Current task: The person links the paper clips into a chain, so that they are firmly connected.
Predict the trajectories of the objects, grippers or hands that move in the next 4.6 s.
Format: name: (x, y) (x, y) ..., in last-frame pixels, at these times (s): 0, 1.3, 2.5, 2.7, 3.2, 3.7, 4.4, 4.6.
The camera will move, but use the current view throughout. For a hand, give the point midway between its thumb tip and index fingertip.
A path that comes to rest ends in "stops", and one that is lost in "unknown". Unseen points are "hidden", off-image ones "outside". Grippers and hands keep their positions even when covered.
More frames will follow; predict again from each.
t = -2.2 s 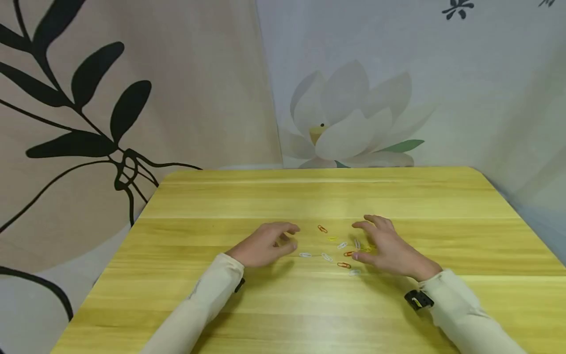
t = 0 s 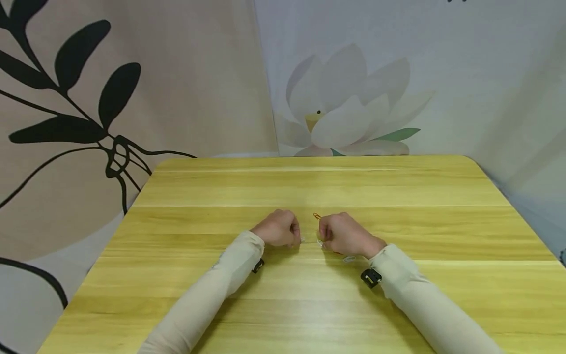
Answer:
white paper clip: (302, 241) (302, 232) (307, 234) (308, 232) (310, 231) (311, 232) (312, 238) (309, 243)
white paper clip: (321, 242) (321, 239) (316, 227) (314, 227) (315, 228) (319, 232) stops
left hand: (293, 241) (295, 235) (302, 235) (303, 234) (305, 232) (304, 232) (313, 233) (314, 234)

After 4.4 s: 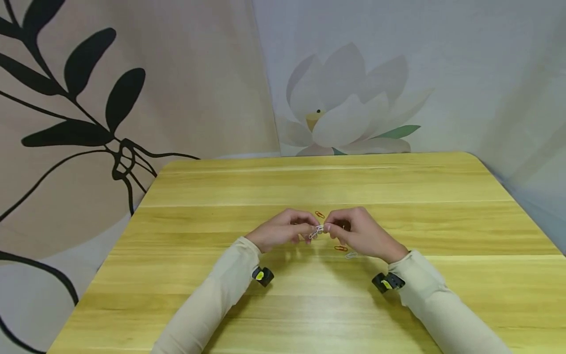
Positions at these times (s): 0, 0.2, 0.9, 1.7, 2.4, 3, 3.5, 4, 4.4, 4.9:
white paper clip: (313, 235) (310, 239) (309, 241) (307, 242) (307, 243) (308, 245) (308, 245) hidden hidden hidden
white paper clip: (352, 255) (352, 255) (352, 255) (352, 255) (349, 255) (347, 237) (346, 239) (339, 235) (336, 232) (329, 231)
right hand: (320, 232) (319, 232) (330, 238) (347, 256) (347, 254) (340, 238) (340, 242) (337, 237) (334, 236) (325, 234)

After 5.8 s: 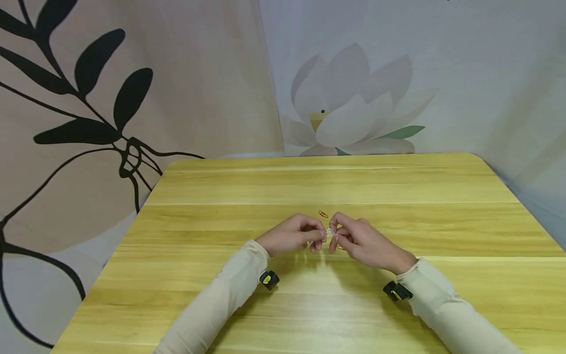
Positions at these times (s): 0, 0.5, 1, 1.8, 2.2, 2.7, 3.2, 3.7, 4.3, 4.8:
right hand: (328, 235) (331, 238) (335, 232) (329, 232) (330, 232) (331, 234) (333, 236) (339, 247) stops

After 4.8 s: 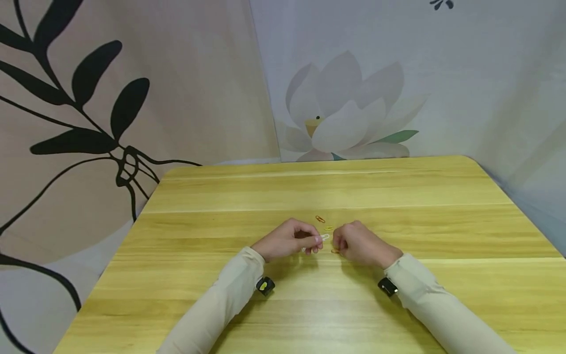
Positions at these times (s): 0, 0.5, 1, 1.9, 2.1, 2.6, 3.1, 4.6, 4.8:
red paper clip: (336, 252) (334, 247) (331, 238) (332, 229) (330, 229) (329, 234) (329, 235) (330, 239) (331, 242)
right hand: (333, 250) (330, 249) (324, 240) (325, 227) (325, 228) (323, 232) (326, 234) (357, 228) (359, 233)

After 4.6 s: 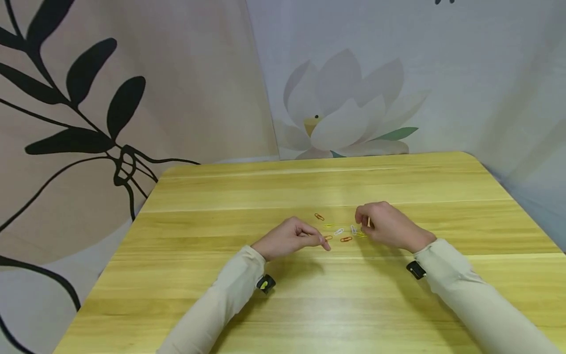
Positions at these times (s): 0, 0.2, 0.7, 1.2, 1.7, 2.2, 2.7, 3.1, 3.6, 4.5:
yellow paper clip: (362, 235) (362, 235) (362, 236) (360, 236) (357, 237) (354, 237) (352, 233) (350, 232) (347, 231) (340, 229)
right hand: (356, 226) (357, 231) (358, 235) (356, 235) (354, 237) (351, 240) (347, 233) (345, 233) (345, 234) (333, 233)

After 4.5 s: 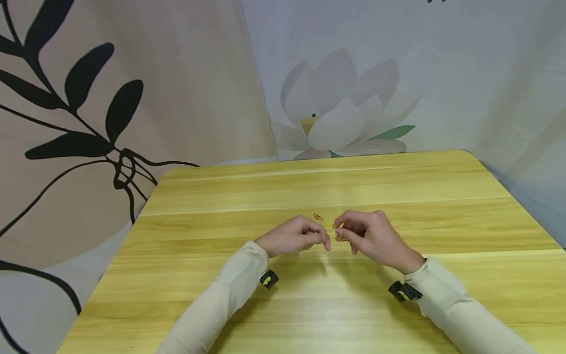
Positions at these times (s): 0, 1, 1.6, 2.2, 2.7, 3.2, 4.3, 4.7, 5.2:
yellow paper clip: (337, 229) (329, 231) (330, 232) (328, 234) (329, 235) (332, 234) (328, 232) stops

